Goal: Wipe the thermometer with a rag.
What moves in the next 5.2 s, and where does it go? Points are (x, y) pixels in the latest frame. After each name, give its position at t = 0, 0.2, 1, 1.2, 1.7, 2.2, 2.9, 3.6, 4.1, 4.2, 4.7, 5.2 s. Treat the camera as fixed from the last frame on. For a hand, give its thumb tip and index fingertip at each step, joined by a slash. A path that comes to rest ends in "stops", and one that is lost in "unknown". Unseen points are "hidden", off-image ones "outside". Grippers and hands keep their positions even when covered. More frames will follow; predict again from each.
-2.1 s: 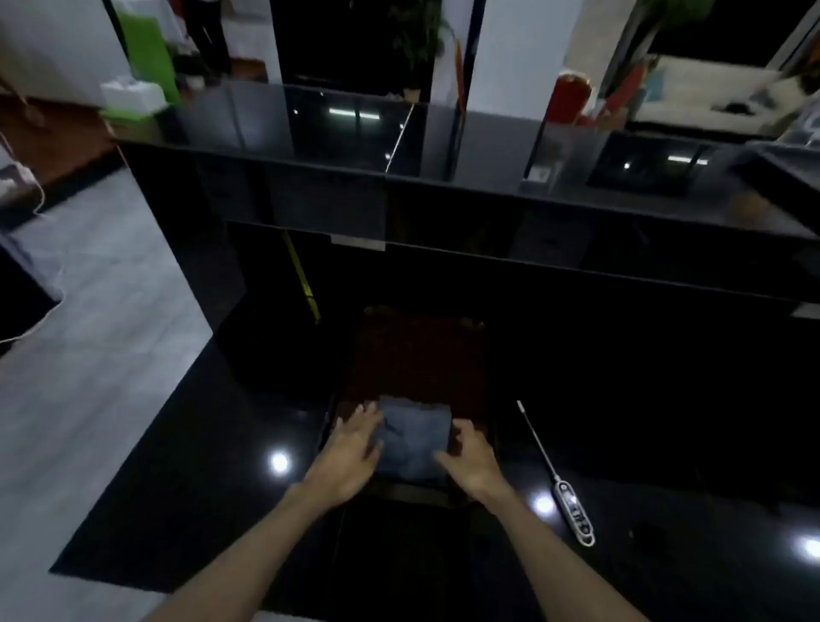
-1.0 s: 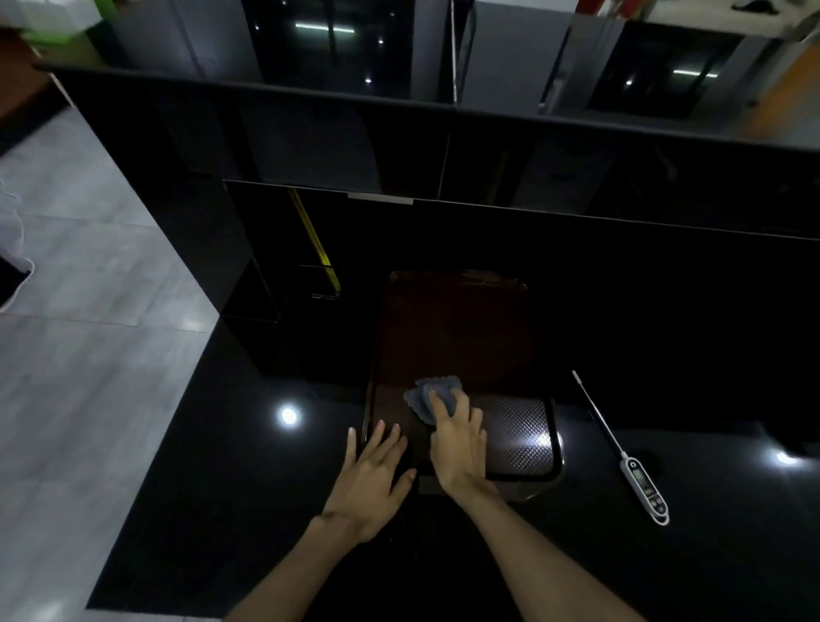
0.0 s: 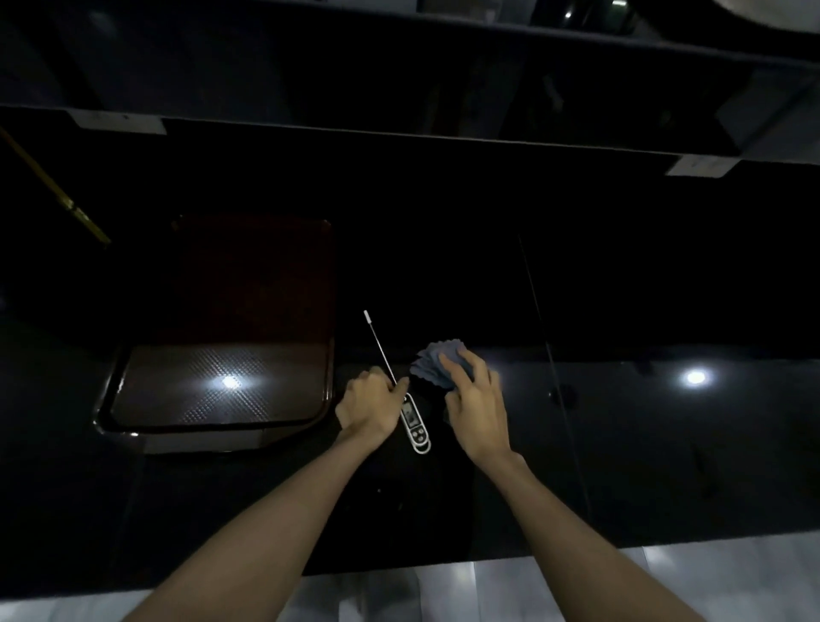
blue-grey rag: (441, 363) (444, 363) (388, 378) (376, 374) (375, 378) (381, 382) (394, 401) (389, 393) (390, 402) (401, 405) (371, 407) (401, 409)
digital probe thermometer: (409, 412) (410, 411) (390, 375) (379, 370) (381, 348) (388, 340) (379, 339) (370, 324) (369, 330) (363, 330) (375, 337) (357, 347)
left hand: (405, 375)/(390, 387) (402, 376)/(397, 392) (385, 326)/(379, 349) (378, 315)/(369, 340) (386, 291)/(379, 317) (393, 280)/(387, 307) (384, 279)/(379, 306) (367, 270)/(367, 296) (371, 276)/(374, 301) (367, 275)/(370, 302) (380, 285)/(382, 312) (366, 290)/(375, 317)
right hand: (456, 397)/(445, 355) (461, 394)/(448, 353) (418, 405)/(377, 357) (404, 410)/(367, 359) (404, 418)/(362, 364) (415, 416)/(374, 353) (421, 431)/(376, 384) (405, 434)/(374, 393) (399, 438)/(364, 400) (416, 435)/(377, 398) (386, 432)/(350, 394) (421, 432)/(385, 397)

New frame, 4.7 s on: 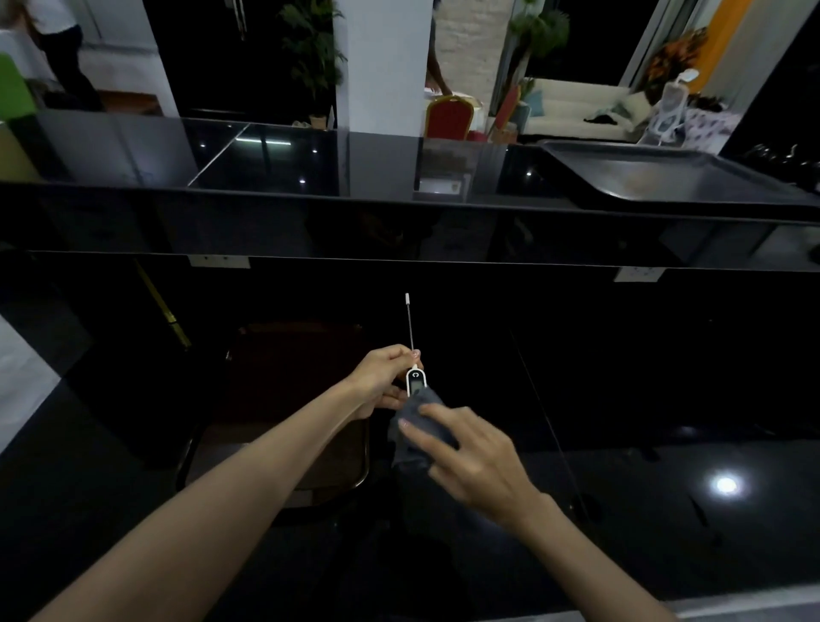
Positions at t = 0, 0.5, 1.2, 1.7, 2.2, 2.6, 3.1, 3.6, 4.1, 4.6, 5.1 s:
blue-grey rag: (420, 427) (440, 433) (421, 404) (422, 394) (424, 396) (429, 394) (430, 390) (436, 405) (440, 440) (425, 434) (420, 436)
left hand: (418, 351)/(421, 369) (410, 354)/(416, 373) (424, 359)/(420, 375) (426, 349)/(422, 367) (431, 343)/(421, 364) (428, 352)/(423, 370) (431, 346)/(424, 364) (431, 341)/(421, 358) (430, 345)/(418, 361) (420, 341)/(403, 356) (415, 342)/(399, 355)
right hand: (430, 449)/(408, 415) (454, 452)/(428, 423) (443, 421)/(418, 390) (444, 413)/(420, 379) (445, 418)/(420, 382) (452, 410)/(427, 383) (451, 410)/(425, 380) (460, 412)/(433, 392) (460, 444)/(437, 425) (443, 449)/(416, 434) (440, 445)/(412, 423)

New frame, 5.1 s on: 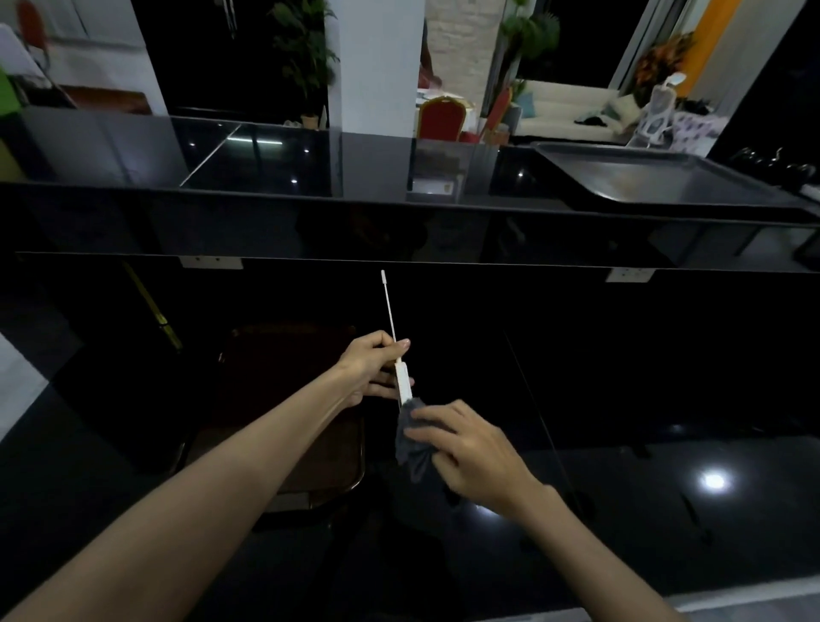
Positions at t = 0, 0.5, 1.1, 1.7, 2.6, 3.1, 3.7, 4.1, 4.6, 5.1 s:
blue-grey rag: (416, 437) (416, 459) (464, 331) (476, 338) (482, 329) (492, 317) (441, 366) (478, 300) (472, 296) (428, 346)
digital probe thermometer: (402, 381) (389, 390) (408, 426) (409, 423) (438, 410) (439, 396) (436, 399) (439, 406) (420, 411) (416, 396)
left hand: (410, 343)/(395, 357) (407, 354)/(389, 366) (450, 385)/(436, 395) (439, 386)/(442, 406) (444, 419)/(456, 403) (446, 419)/(447, 392) (449, 404)/(455, 388) (446, 416)/(463, 401) (422, 415)/(440, 403) (423, 402)/(435, 389)
right hand: (436, 446)/(408, 424) (442, 459)/(408, 444) (481, 349)/(460, 326) (487, 353)/(475, 333) (498, 355)/(479, 318) (505, 348)/(494, 312) (467, 384)/(440, 362) (498, 314)/(482, 285) (495, 313)/(480, 280) (448, 370)/(430, 334)

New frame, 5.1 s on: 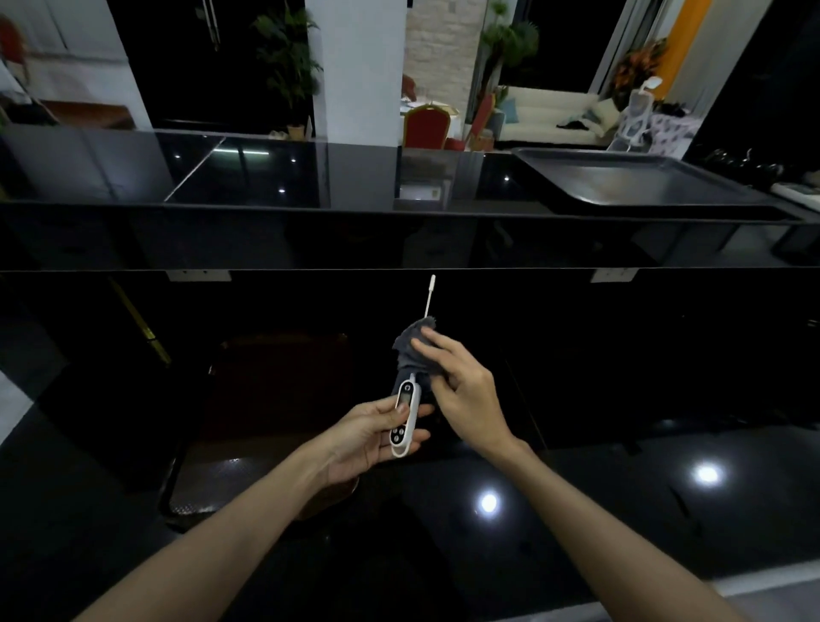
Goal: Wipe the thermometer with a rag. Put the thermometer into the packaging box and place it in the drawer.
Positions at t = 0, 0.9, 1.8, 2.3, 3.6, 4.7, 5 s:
blue-grey rag: (416, 351) (439, 363) (374, 400) (318, 396) (280, 452) stops
digital probe thermometer: (406, 401) (417, 425) (378, 431) (276, 446) (370, 501) (409, 513) (405, 526)
left hand: (413, 408)/(425, 394) (426, 438)/(429, 421) (388, 435)/(388, 429) (277, 446)/(281, 436) (369, 505)/(359, 495) (304, 571)/(300, 550) outside/(149, 609)
right hand: (437, 374)/(418, 340) (442, 409)/(422, 386) (395, 416)/(372, 394) (329, 388)/(310, 374) (408, 467)/(409, 430) (382, 552)/(380, 512) outside/(236, 618)

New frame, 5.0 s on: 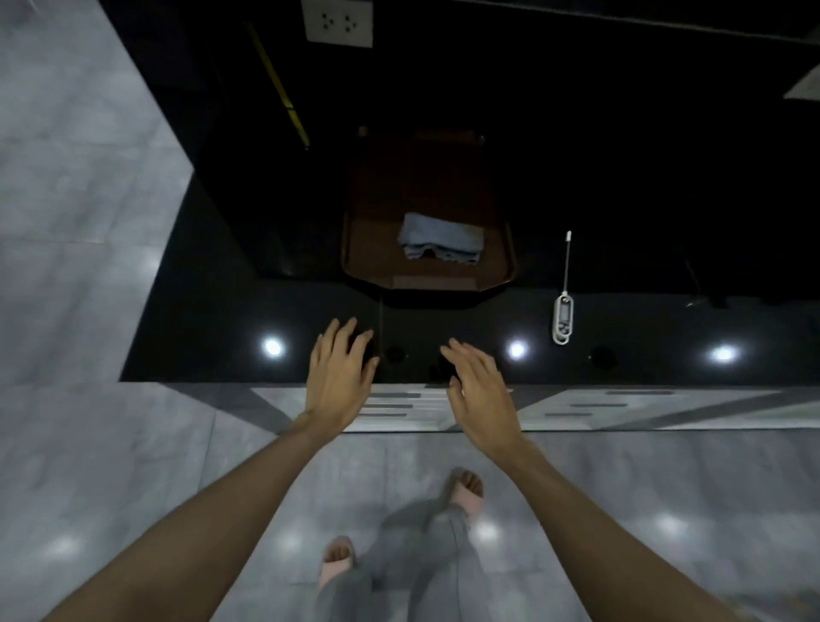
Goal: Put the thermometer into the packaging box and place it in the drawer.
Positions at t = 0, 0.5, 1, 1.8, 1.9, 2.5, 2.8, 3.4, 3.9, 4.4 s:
white drawer: (391, 395) (391, 395) (387, 397) (387, 448) stops
clear plastic blister cover: hidden hidden hidden (359, 449) (359, 449) (367, 457) (365, 451) (442, 348) (429, 334) (428, 276)
white cardboard backing card: hidden hidden hidden (362, 445) (362, 445) (370, 456) (369, 451) (444, 349) (431, 335) (438, 333)
left hand: (370, 360)/(364, 335) (352, 344)/(349, 315) (352, 343)/(348, 313) (350, 344)/(349, 315) (349, 344)/(349, 314) (348, 344)/(349, 316) (358, 347)/(352, 315) (396, 341)/(388, 300) (415, 350)/(399, 314) (440, 288)/(396, 271)
right hand: (454, 379)/(446, 347) (380, 420)/(373, 415) (378, 413)/(377, 406) (374, 516)/(359, 519) (376, 465)/(363, 463) (377, 448)/(388, 432) (377, 439)/(380, 439) (455, 335)/(454, 336) (461, 356)/(461, 332) (470, 329)/(472, 288)

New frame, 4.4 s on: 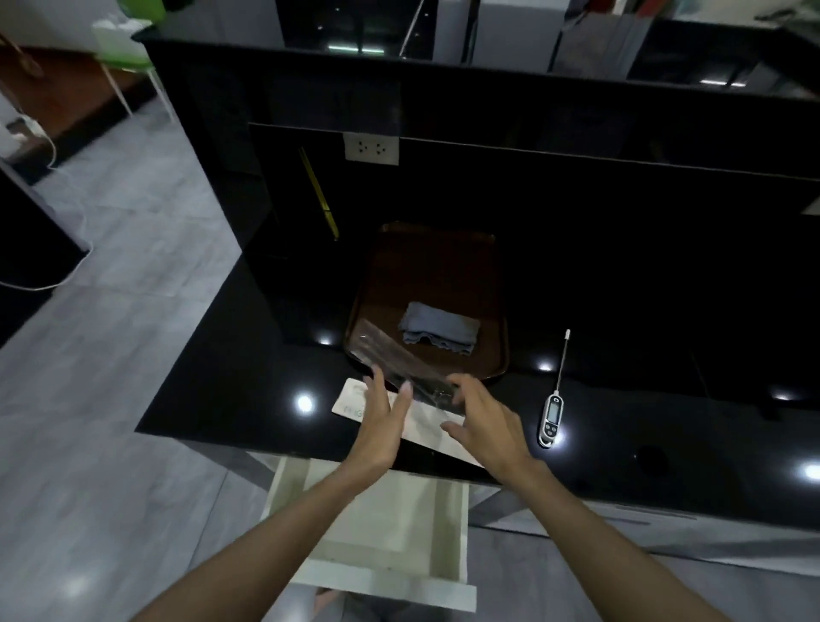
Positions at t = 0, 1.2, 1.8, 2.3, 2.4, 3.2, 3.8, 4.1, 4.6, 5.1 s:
digital probe thermometer: (552, 412) (441, 410) (395, 413) (367, 436) (361, 440) (338, 396) (325, 375) (290, 369) (347, 374) (406, 380)
clear plastic blister cover: (405, 367) (417, 390) (376, 390) (338, 412) (332, 407) (304, 374) (322, 377) (318, 381) (343, 401) (378, 367)
white cardboard backing card: (413, 422) (413, 422) (413, 422) (413, 423) (416, 416) (461, 459) (411, 430) (373, 403) (343, 400) (380, 369)
left hand: (409, 381)/(379, 359) (414, 374)/(419, 375) (378, 384)/(388, 383) (351, 410)/(347, 397) (343, 417)/(339, 397) (316, 375)/(314, 367) (364, 404)/(344, 377) (366, 402)/(356, 384) (379, 402)/(381, 397) (365, 377)/(370, 381)
right hand: (442, 422)/(447, 382) (450, 433)/(449, 404) (411, 433)/(399, 401) (431, 450)/(421, 418) (432, 447)/(424, 427) (449, 429)/(453, 440) (409, 435)/(431, 403) (414, 455)/(442, 373) (404, 449)/(413, 380) (452, 401)/(438, 393)

